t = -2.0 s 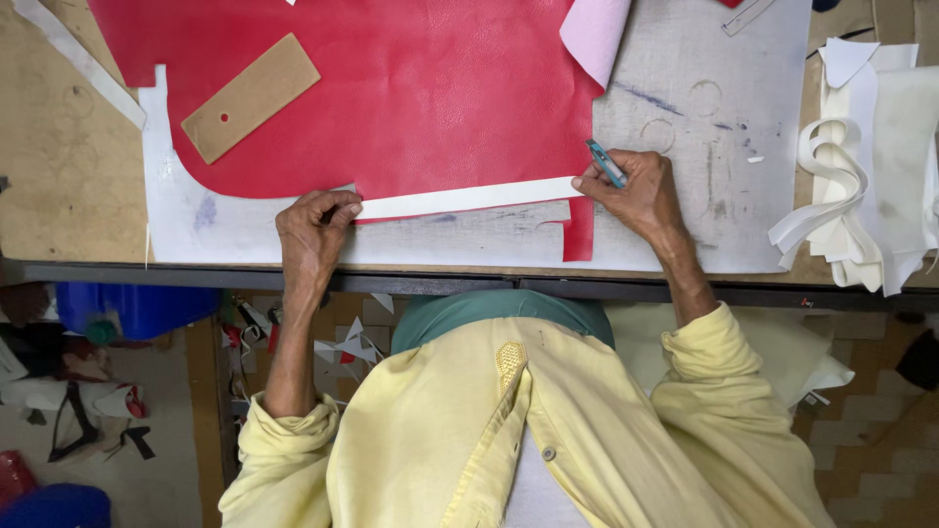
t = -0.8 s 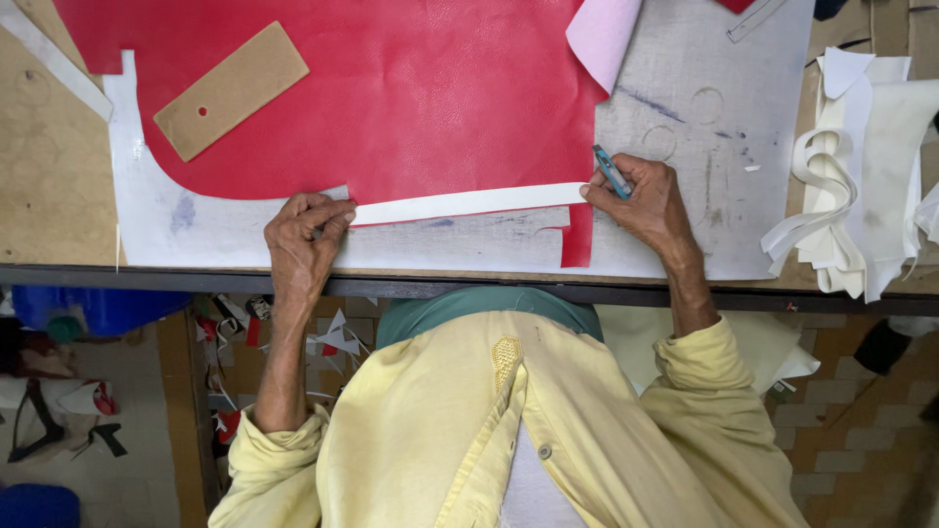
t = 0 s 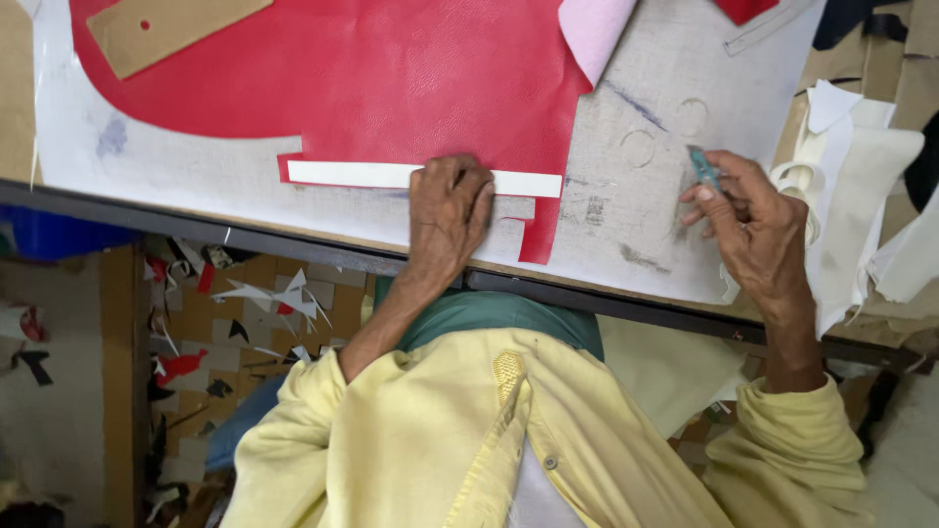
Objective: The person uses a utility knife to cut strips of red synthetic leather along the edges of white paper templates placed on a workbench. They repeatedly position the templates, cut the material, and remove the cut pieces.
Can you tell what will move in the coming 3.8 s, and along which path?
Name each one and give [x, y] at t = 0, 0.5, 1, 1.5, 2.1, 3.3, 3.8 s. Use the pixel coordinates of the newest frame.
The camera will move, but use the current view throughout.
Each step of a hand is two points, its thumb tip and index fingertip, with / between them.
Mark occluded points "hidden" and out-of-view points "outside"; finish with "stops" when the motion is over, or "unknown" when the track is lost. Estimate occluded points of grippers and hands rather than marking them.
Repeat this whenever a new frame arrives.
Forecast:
teal utility knife: [706, 172] [618, 212] [598, 227] [581, 240] [651, 239] [572, 233] [345, 239]
white strip template: [423, 177] [415, 198] [419, 206] [422, 220] [416, 204] [451, 192] [522, 191]
left hand: [486, 187]/[486, 174] [492, 226]/[500, 204] [539, 244]/[522, 211] [541, 251]/[528, 217] [538, 242]/[520, 208] [318, 199]/[298, 138] [316, 188]/[317, 139]
right hand: [705, 184]/[705, 155] [632, 229]/[617, 198] [593, 237]/[551, 218] [591, 251]/[547, 225] [660, 249]/[613, 217] [565, 246]/[567, 236] [341, 248]/[351, 221]

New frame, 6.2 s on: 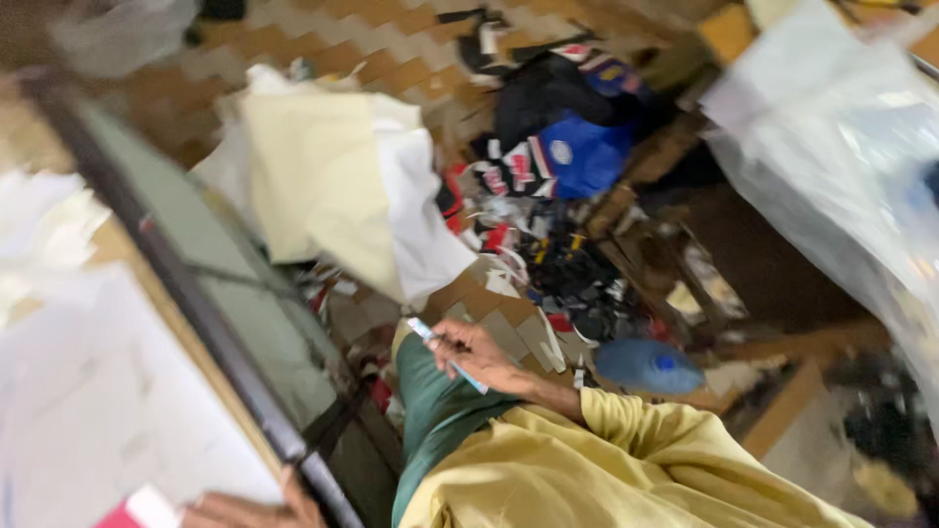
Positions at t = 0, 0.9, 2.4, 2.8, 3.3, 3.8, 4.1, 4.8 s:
teal utility knife: [446, 356] outside outside outside [51, 452] outside outside hidden
left hand: [288, 459]/[205, 487] outside [171, 520]/outside [154, 515]/outside [159, 518]/outside outside outside outside
right hand: [431, 344]/[429, 347] outside outside [125, 507]/outside [46, 425]/[50, 453] outside outside outside

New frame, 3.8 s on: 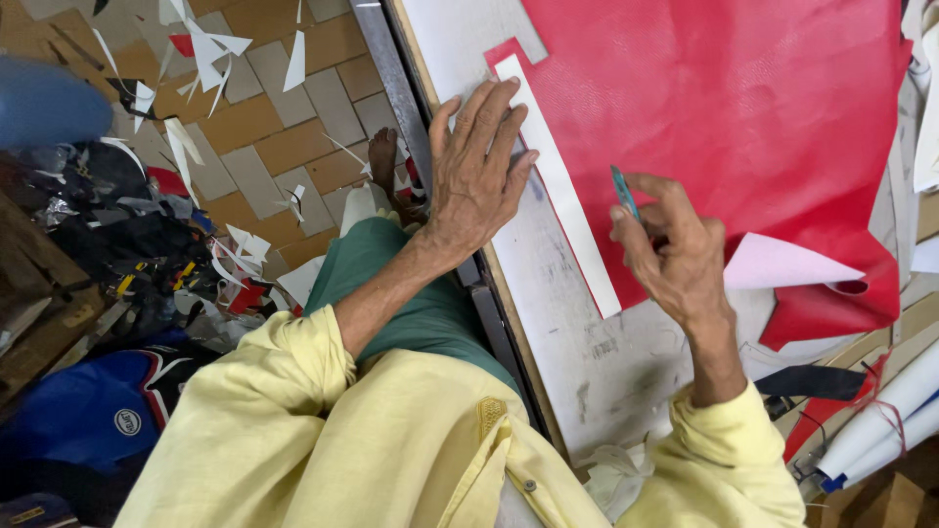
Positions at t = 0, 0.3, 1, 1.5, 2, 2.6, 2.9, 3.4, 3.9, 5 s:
teal utility knife: [627, 198] [559, 103] hidden hidden hidden [625, 293] [674, 353] [675, 373] [662, 403] [662, 403]
white strip template: [558, 186] [558, 186] [558, 186] [558, 186] [558, 186] [558, 186] [563, 196] [577, 214] [617, 218] [585, 396]
left hand: [537, 159]/[524, 112] [538, 157]/[520, 106] [538, 164]/[516, 98] [550, 182]/[518, 97] [556, 188]/[518, 96] [549, 174]/[515, 87] [557, 181]/[580, 169] [547, 188]/[569, 192] [622, 144]/[620, 147] [569, 380]/[574, 388]
right hand: [620, 209]/[633, 180] [549, 108]/[554, 83] [542, 113]/[537, 88] [561, 160]/[559, 142] [580, 209]/[578, 187] [618, 293]/[629, 276] [668, 365]/[673, 360] [669, 379]/[693, 383] [603, 313]/[636, 327] [562, 404]/[573, 404]

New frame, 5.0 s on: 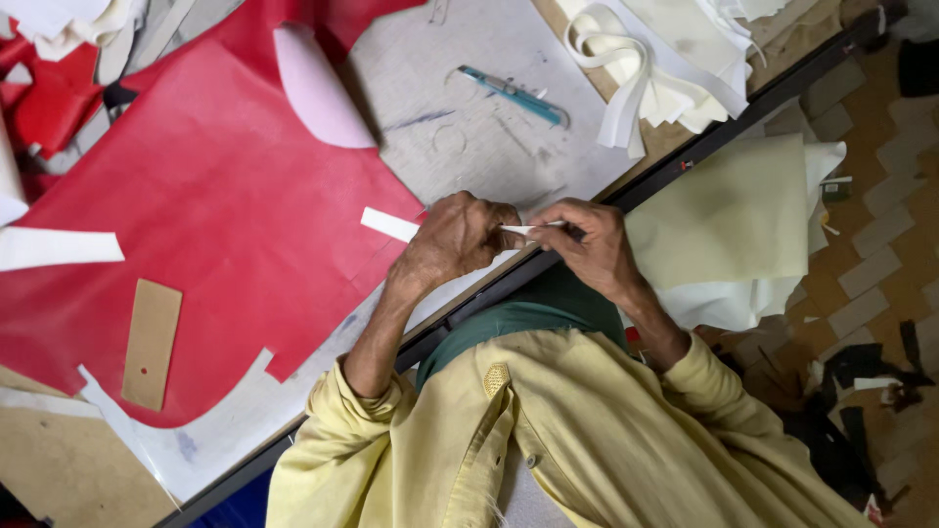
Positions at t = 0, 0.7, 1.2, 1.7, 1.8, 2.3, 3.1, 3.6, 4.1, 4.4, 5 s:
white strip template: [506, 229] [666, 39] [537, 153] [535, 149] [525, 147] [516, 143] [650, 42] [628, 39] outside stops
bundle of curled white strips: [616, 66] [616, 66] [616, 66] [616, 66] [616, 66] [616, 66] [616, 66] [614, 64] [622, 102] [629, 135] [677, 24]
left hand: [502, 240]/[514, 224] outside [504, 62]/[505, 48] [471, 62]/[480, 35] [457, 83]/[459, 50] [456, 89]/[464, 72] outside [575, 63]/[566, 30] [622, 104]/[636, 70] [613, 183]/[620, 116] [612, 5]/outside
right hand: [534, 232]/[535, 217] [744, 91]/[746, 86] [660, 135]/[659, 122] [606, 172]/[612, 163] [580, 201]/[590, 174] [572, 205]/[577, 187] [714, 110]/[724, 101] [698, 109]/[701, 98] [618, 154]/[648, 29] [559, 209]/[560, 112] [696, 86]/[699, 101]

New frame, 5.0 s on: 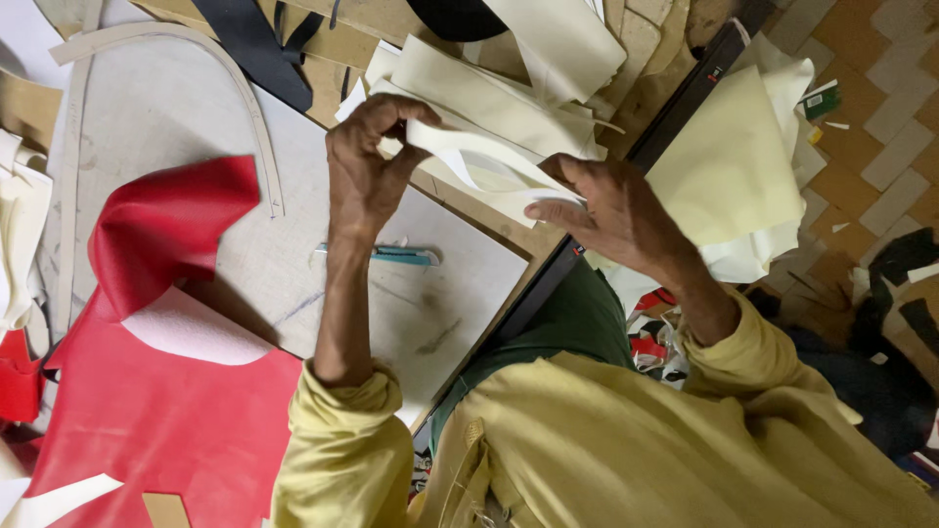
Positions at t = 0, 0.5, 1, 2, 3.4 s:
bundle of curled white strips: [491, 164] [501, 147] [450, 130] [439, 128] [448, 160]
left hand: [433, 141]/[433, 119] [536, 204]/[538, 142] [508, 158]/[504, 135] [512, 160]/[498, 141] [383, 345]/[327, 311]
right hand: [543, 202]/[559, 201] [615, 198]/[624, 184] [622, 174]/[632, 151] [584, 179]/[604, 162] [445, 243]/[438, 217]

